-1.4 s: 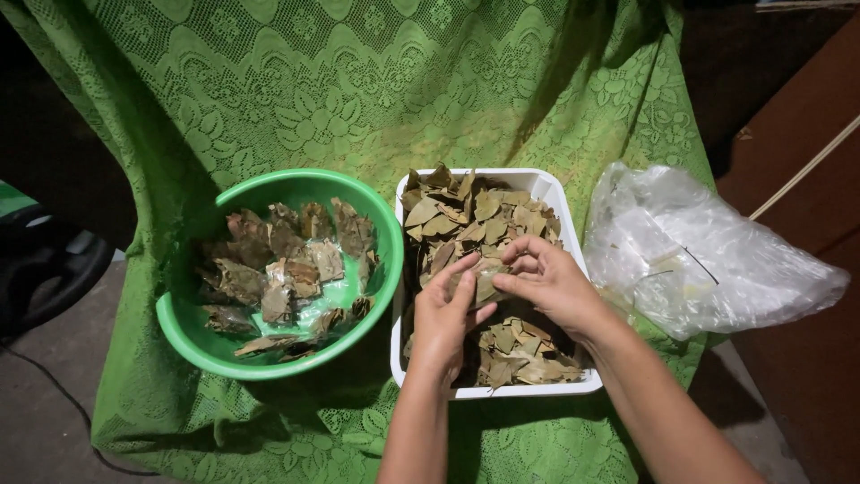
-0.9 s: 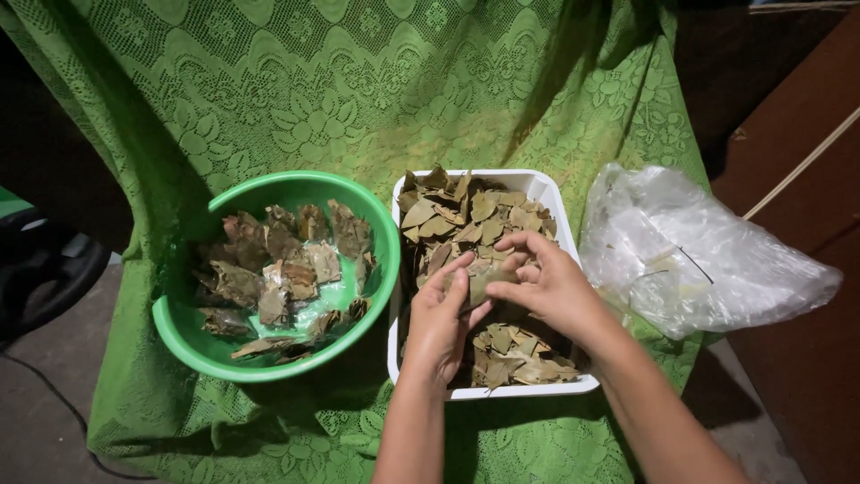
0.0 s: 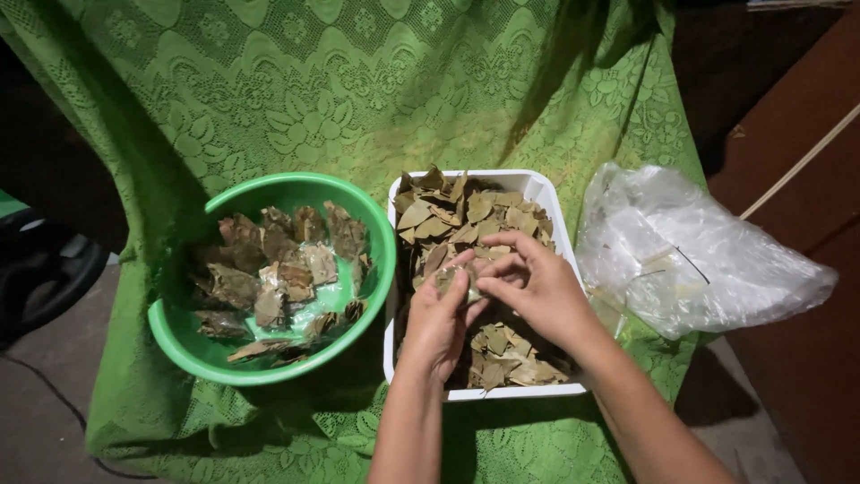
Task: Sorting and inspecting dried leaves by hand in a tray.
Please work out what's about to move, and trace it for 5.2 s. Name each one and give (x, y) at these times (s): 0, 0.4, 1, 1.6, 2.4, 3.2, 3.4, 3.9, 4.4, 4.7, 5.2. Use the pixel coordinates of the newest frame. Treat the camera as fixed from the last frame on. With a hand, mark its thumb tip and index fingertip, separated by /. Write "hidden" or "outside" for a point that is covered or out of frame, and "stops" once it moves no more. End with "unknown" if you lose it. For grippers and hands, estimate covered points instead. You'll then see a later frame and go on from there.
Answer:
small clear packet of dried leaves: (456, 278) (433, 270) (448, 276) (452, 280) (449, 280) (461, 283) (462, 282) (468, 285) stops
dried brown leaf: hidden hidden (491, 272) (494, 251) (480, 274) (485, 281) (480, 281) hidden hidden hidden hidden
left hand: (462, 269)/(468, 254) (424, 263)/(430, 248) (442, 268)/(439, 255) (447, 266)/(447, 256) (444, 263)/(449, 260) (461, 271)/(460, 261) (461, 271)/(458, 260) (468, 277)/(463, 262) (466, 276)/(462, 259) (465, 274)/(461, 259) (474, 273)/(476, 258)
right hand: (481, 282)/(484, 239) (486, 294)/(480, 267) (500, 272)/(502, 262) (502, 260)/(510, 236) (491, 273)/(477, 262) (505, 281)/(493, 280) (497, 284)/(496, 266) (505, 292)/(516, 258) (492, 286)/(507, 272) (500, 285)/(508, 270) (503, 279)/(524, 264)

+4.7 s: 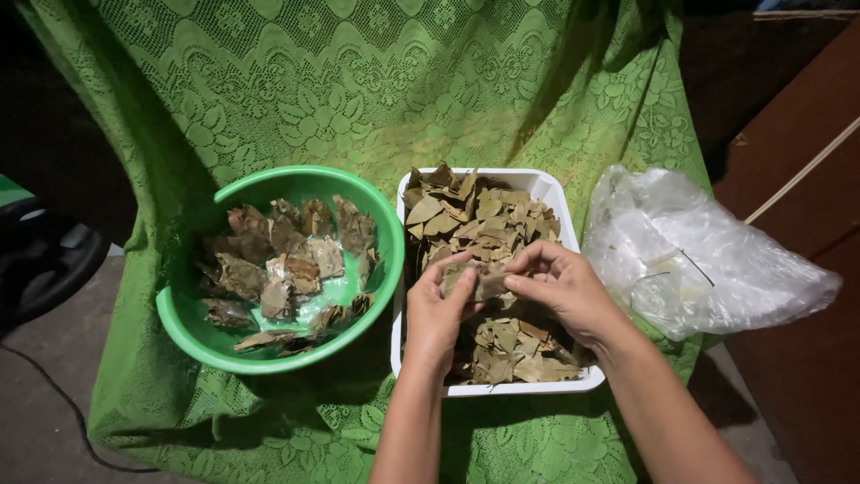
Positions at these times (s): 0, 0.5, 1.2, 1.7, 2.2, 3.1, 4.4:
left hand: (472, 270)/(469, 256) (483, 270)/(484, 255) (467, 264)/(483, 255) (455, 261)/(472, 249) (475, 268)/(466, 258) stops
right hand: (507, 283)/(515, 268) (510, 277)/(531, 262) (506, 291)/(521, 277) (483, 277)/(497, 265) (495, 261)/(495, 262) (489, 270)/(484, 262) (507, 290)/(495, 238)

